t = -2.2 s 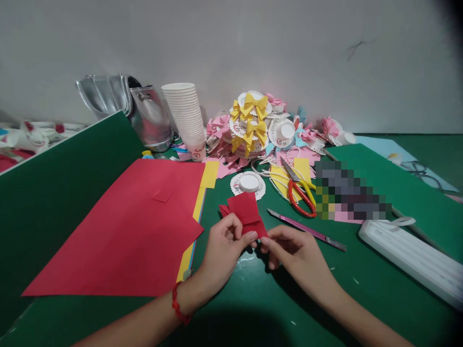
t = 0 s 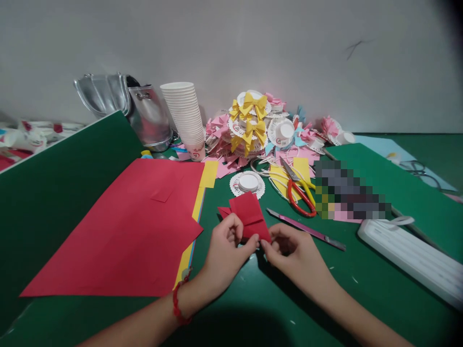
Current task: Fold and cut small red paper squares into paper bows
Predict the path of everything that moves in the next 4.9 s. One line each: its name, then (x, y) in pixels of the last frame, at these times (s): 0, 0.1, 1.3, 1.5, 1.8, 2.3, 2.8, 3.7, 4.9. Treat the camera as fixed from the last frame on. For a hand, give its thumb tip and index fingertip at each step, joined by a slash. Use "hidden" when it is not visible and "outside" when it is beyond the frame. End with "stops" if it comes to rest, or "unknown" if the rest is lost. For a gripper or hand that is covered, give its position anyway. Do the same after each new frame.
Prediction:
folded red paper piece: (249, 215) (253, 216) (257, 232) (272, 229) (279, 229) (286, 225) (290, 230) (285, 230) (297, 224)
left hand: (256, 236)/(239, 240) (257, 238)/(241, 239) (255, 232)/(247, 235) (253, 226)/(245, 224) (251, 227)/(244, 227) (258, 237)/(260, 240) (258, 238)/(259, 242) (263, 237)/(262, 243) (264, 241)/(264, 238)
right hand: (261, 243)/(266, 245) (261, 243)/(265, 249) (265, 242)/(261, 238) (261, 247)/(262, 254) (274, 241)/(274, 256) (266, 236)/(270, 235) (265, 234)/(270, 235) (264, 244)/(272, 244) (274, 226)/(284, 217)

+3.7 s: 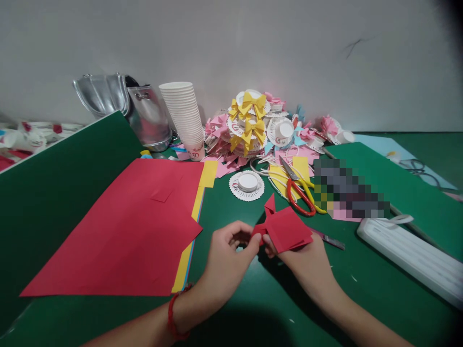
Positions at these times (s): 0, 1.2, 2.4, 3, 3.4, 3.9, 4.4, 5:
folded red paper piece: (284, 229) (296, 223) (290, 221) (292, 218) (289, 219) (289, 228) (284, 226) (282, 221)
left hand: (262, 236)/(261, 242) (263, 240)/(263, 237) (266, 238)/(263, 243) (263, 238)/(260, 244) (263, 239)/(262, 248) (262, 242)/(262, 254) (260, 239)/(258, 248) (264, 238)/(264, 250)
right hand: (263, 243)/(271, 243) (273, 225)/(283, 216) (267, 231)/(276, 224) (270, 228)/(279, 222) (267, 230)/(276, 222) (269, 236)/(285, 225) (271, 237)/(288, 222) (274, 235)/(278, 221)

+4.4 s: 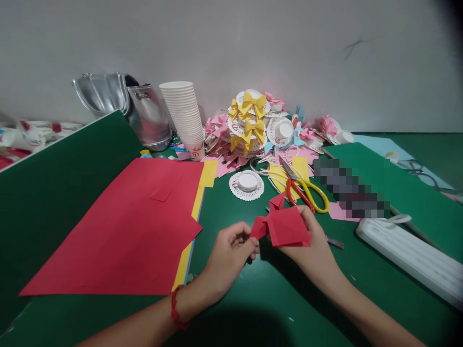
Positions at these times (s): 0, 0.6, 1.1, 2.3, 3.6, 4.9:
folded red paper piece: (284, 226) (282, 221) (291, 216) (275, 215) (259, 231) (259, 228)
left hand: (260, 238)/(258, 247) (264, 237)/(263, 249) (261, 236)/(260, 245) (256, 230)/(254, 244) (257, 229)/(248, 237) (250, 228)/(254, 226)
right hand: (271, 237)/(287, 222) (273, 234)/(278, 221) (278, 228)/(281, 225) (270, 233)/(280, 209) (267, 226)/(268, 226) (270, 231)/(267, 228)

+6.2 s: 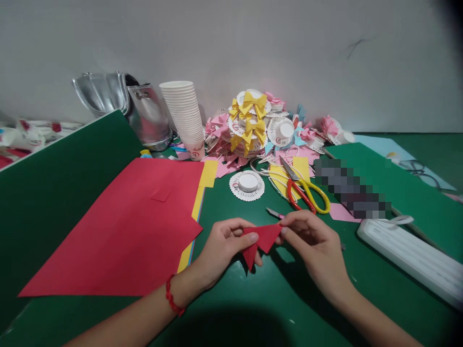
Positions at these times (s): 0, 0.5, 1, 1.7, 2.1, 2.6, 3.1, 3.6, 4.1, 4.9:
folded red paper piece: (260, 238) (262, 235) (265, 247) (246, 222) (265, 246) (244, 224) (252, 232) (259, 230) (258, 222) (265, 245)
left hand: (262, 236)/(261, 238) (261, 233)/(257, 227) (261, 240)/(267, 248) (238, 220)/(245, 222) (262, 238)/(267, 245) (236, 218)/(239, 224) (247, 219)/(252, 220) (247, 220)/(245, 213) (250, 231)/(253, 218) (259, 245)/(267, 254)
right hand: (281, 227)/(283, 227) (272, 230)/(274, 235) (271, 244)/(267, 247) (287, 222)/(286, 223) (269, 239)/(267, 244) (284, 225)/(284, 227) (268, 238)/(258, 229) (279, 222)/(276, 223) (273, 229)/(268, 219) (274, 245)/(269, 248)

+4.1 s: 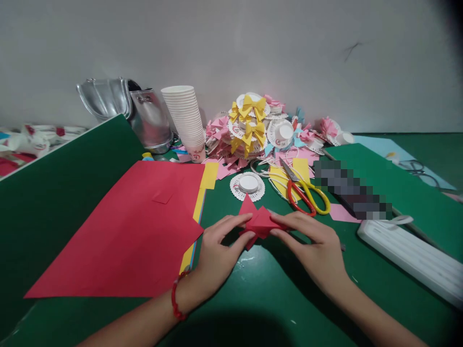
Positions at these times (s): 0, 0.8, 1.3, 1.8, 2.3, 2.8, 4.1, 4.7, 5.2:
folded red paper piece: (259, 223) (265, 246) (255, 233) (255, 231) (252, 226) (253, 225) (256, 225) (256, 229) (235, 221)
pink craft knife: (343, 248) (343, 248) (343, 248) (343, 248) (299, 229) (299, 236) (300, 237) (299, 242) (284, 243)
left hand: (251, 232)/(254, 219) (259, 245)/(268, 254) (248, 224)/(248, 220) (256, 239)/(258, 236) (250, 231)/(255, 228) (251, 230)/(256, 229) (258, 230)/(257, 231) (256, 234)/(252, 237) (254, 234)/(252, 240)
right hand: (274, 230)/(268, 220) (275, 246)/(269, 249) (270, 233)/(268, 225) (271, 230)/(265, 227) (278, 228)/(273, 229) (277, 234)/(271, 235) (276, 233)/(266, 234) (272, 235)/(263, 238) (272, 239)/(263, 243)

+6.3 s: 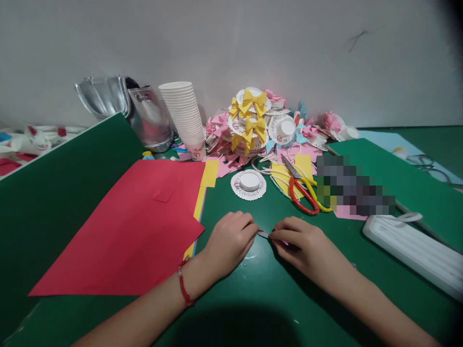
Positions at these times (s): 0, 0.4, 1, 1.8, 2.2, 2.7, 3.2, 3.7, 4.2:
folded red paper piece: (234, 220) (233, 220) (239, 225) (241, 228) (244, 227) (247, 223) (246, 222) (252, 229) (256, 234)
pink craft knife: (286, 244) (286, 242) (300, 237) (299, 230) (301, 233) (302, 235) (300, 233) (305, 237) (304, 240)
left hand: (257, 231)/(257, 235) (258, 238)/(254, 243) (259, 244)/(257, 244) (255, 253)/(255, 231) (256, 263)/(260, 234) (253, 262)/(259, 232) (253, 263)/(259, 233) (256, 274)/(264, 240) (259, 285)/(268, 246)
right hand: (275, 241)/(268, 247) (276, 240)/(270, 247) (280, 236)/(274, 242) (278, 233)/(269, 238) (279, 234)/(274, 240) (281, 235)/(278, 244) (280, 234)/(276, 242) (286, 240)/(287, 250) (282, 242)/(282, 252)

